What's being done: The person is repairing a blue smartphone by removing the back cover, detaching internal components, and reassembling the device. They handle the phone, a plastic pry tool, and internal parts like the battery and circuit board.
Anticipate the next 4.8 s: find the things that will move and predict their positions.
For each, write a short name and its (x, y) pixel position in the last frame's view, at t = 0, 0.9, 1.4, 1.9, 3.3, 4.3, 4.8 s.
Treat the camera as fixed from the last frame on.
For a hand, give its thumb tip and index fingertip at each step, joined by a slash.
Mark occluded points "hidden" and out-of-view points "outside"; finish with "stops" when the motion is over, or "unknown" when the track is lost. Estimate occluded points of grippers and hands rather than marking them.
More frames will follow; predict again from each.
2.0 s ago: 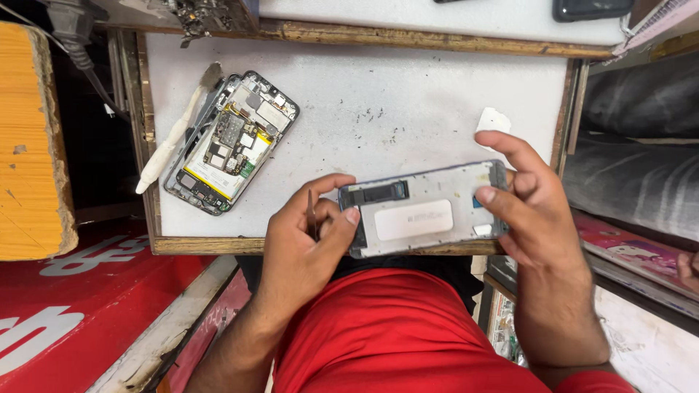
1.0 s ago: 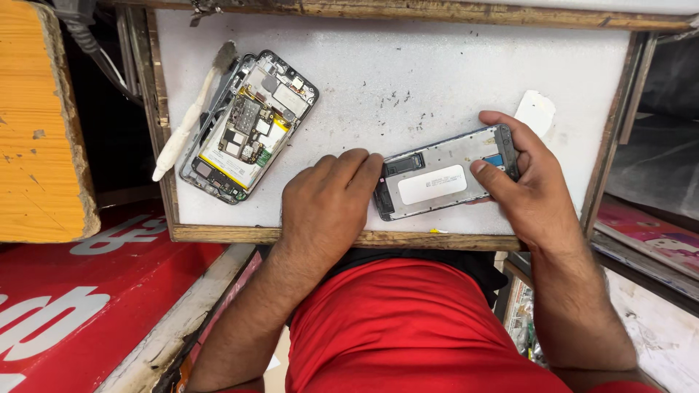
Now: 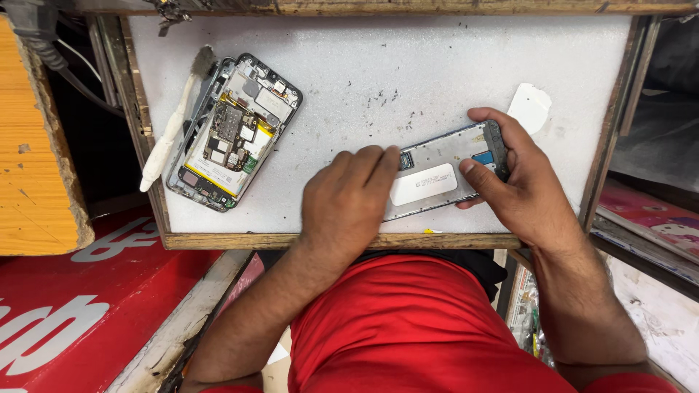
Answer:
blue smartphone frame: (437, 171) (436, 174) (433, 173) (432, 180) (448, 169) (426, 153) (420, 185)
left hand: (385, 170)/(391, 148) (402, 177)/(411, 149) (374, 180)/(378, 156) (377, 172)/(390, 154) (452, 182)/(455, 145) (430, 155)/(422, 131) (433, 169)/(420, 132)
right hand: (464, 165)/(470, 116) (460, 169)/(466, 119) (460, 168)/(469, 118) (457, 173)/(467, 122) (478, 151)/(486, 137) (505, 154)/(510, 158) (475, 164)/(455, 137)

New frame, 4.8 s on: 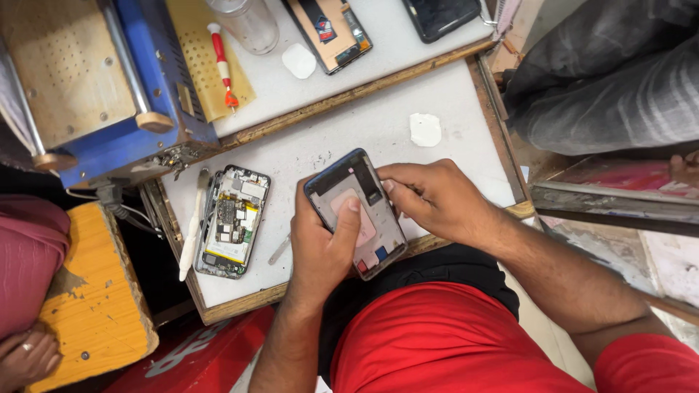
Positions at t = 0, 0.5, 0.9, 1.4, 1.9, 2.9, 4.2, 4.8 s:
blue smartphone frame: (356, 215) (362, 215) (367, 221) (372, 227) (372, 228) (375, 226) (368, 226) (377, 228)
left hand: (354, 201)/(339, 181) (359, 203)/(343, 182) (365, 206)/(349, 188) (373, 215)/(359, 196) (373, 216)/(359, 197) (378, 219)/(362, 200) (370, 216)/(352, 198) (383, 222)/(364, 201)
right hand: (389, 188)/(371, 176) (390, 198)/(375, 180) (388, 187)/(381, 177) (402, 194)/(380, 151) (410, 200)/(384, 151) (421, 174)/(398, 147) (407, 191)/(395, 158) (404, 193)/(394, 161)

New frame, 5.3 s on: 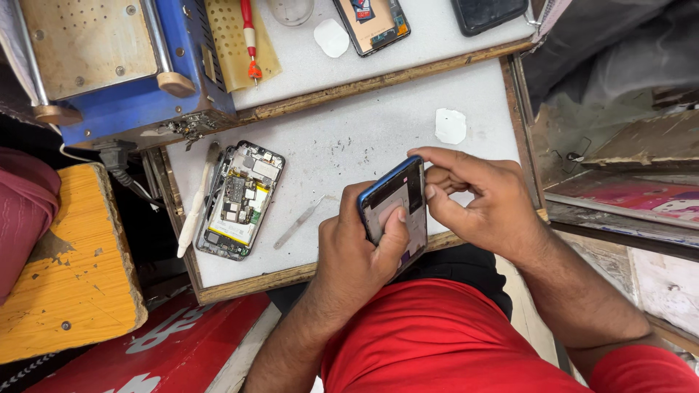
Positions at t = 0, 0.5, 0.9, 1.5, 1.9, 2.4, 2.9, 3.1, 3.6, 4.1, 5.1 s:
blue smartphone frame: (394, 216) (394, 215) (386, 196) (380, 202) (384, 198) (386, 202) (392, 211) (390, 211) (392, 206) (396, 180) (350, 185)
left hand: (401, 211)/(383, 189) (398, 213)/(381, 191) (389, 200)/(370, 180) (385, 191)/(366, 175) (389, 194)/(370, 176) (393, 197)/(373, 179) (394, 202)/(378, 181) (392, 201)/(376, 180) (397, 198)/(378, 177) (402, 186)/(382, 165) (347, 180)/(325, 161)
right hand: (429, 187)/(420, 150) (428, 181)/(421, 160) (428, 174)/(434, 173) (417, 175)/(409, 159) (414, 181)/(409, 162) (421, 188)/(413, 163) (426, 185)/(415, 167) (427, 186)/(414, 165) (429, 188)/(415, 164) (423, 171)/(423, 159) (435, 221)/(434, 214)

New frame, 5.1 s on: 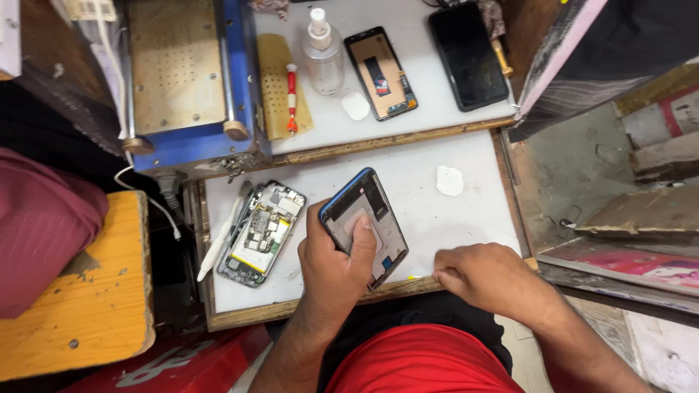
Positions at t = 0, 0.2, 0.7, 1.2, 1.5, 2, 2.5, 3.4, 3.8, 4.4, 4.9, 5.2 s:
blue smartphone frame: (365, 228) (377, 238) (373, 236) (371, 244) (374, 243) (355, 245) (370, 225) (292, 212) (349, 220) (360, 232) (346, 233) (345, 227)
left hand: (363, 224)/(346, 208) (378, 234)/(359, 216) (376, 231)/(358, 217) (372, 236)/(354, 220) (375, 237)/(357, 222) (355, 235)/(335, 219) (371, 231)/(345, 216) (363, 203)/(343, 189) (345, 214)/(327, 195) (361, 227)/(343, 212) (340, 223)/(318, 204) (341, 221)/(321, 202)
right hand: (437, 268)/(436, 262) (420, 231)/(410, 214) (405, 228)/(394, 208) (402, 223)/(391, 212) (402, 229)/(393, 212) (613, 128)/(631, 64) (398, 219)/(394, 201) (368, 278)/(370, 271) (408, 221)/(396, 212) (389, 215)/(383, 208) (385, 218)/(378, 206) (384, 222)/(377, 205)

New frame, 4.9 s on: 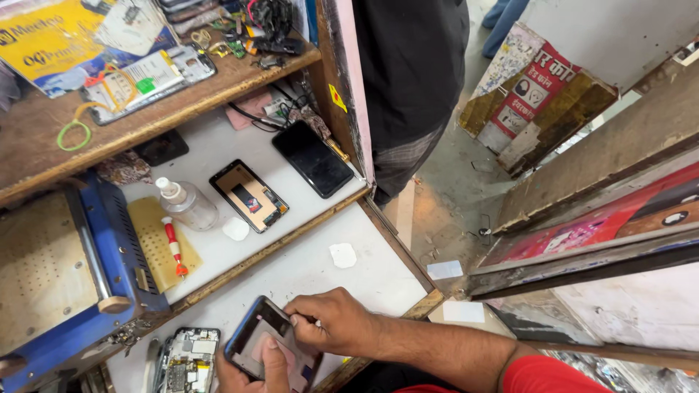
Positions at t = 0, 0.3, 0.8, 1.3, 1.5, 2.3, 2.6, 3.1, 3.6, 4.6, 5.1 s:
blue smartphone frame: (273, 349) (271, 344) (266, 329) (287, 346) (287, 347) (289, 333) (283, 330) (252, 359) (267, 358) (351, 354) (343, 364)
metal tweezers: outside outside outside outside outside outside outside outside outside outside (255, 384)
left hand: (268, 341)/(244, 331) (270, 338)/(248, 328) (265, 323)/(247, 314) (277, 337)/(262, 332) (280, 339)/(265, 334) (289, 336)/(268, 327) (290, 332)/(267, 327) (239, 351)/(217, 340) (244, 367)/(214, 360) outside/(335, 383) outside/(249, 384)
right hand: (298, 321)/(290, 313) (299, 326)/(287, 313) (292, 318)/(281, 307) (315, 315)/(304, 310) (314, 321)/(301, 311) (317, 324)/(312, 315) (311, 319)/(310, 317) (365, 345)/(371, 347) (343, 358)/(326, 345) (373, 301)/(360, 301) (347, 326)/(336, 328)

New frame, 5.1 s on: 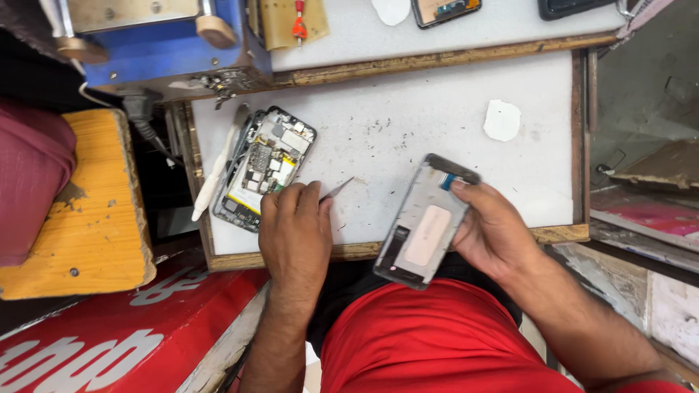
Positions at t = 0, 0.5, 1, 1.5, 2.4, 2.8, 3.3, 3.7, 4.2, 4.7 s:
blue smartphone frame: (426, 221) (408, 200) (398, 202) (401, 203) (412, 200) (411, 201) (394, 204) (400, 207) (421, 200) (421, 206)
metal tweezers: (331, 193) (382, 180) (439, 165) hidden hidden hidden hidden hidden hidden hidden
left hand: (331, 205)/(317, 184) (410, 203)/(414, 170) (420, 197)/(421, 172) (415, 202)/(409, 188) (400, 192)/(392, 173) (406, 189)/(392, 179) (424, 201)/(412, 196) (424, 206)/(417, 198) (410, 185)/(396, 182) (420, 214)/(416, 190)
right hand: (455, 187)/(435, 179) (421, 196)/(412, 166) (417, 203)/(411, 167) (416, 204)/(412, 171) (417, 210)/(423, 168) (415, 212)/(422, 169) (404, 223)/(426, 166) (413, 218)/(428, 171) (421, 212)/(432, 169) (431, 210)/(438, 170)

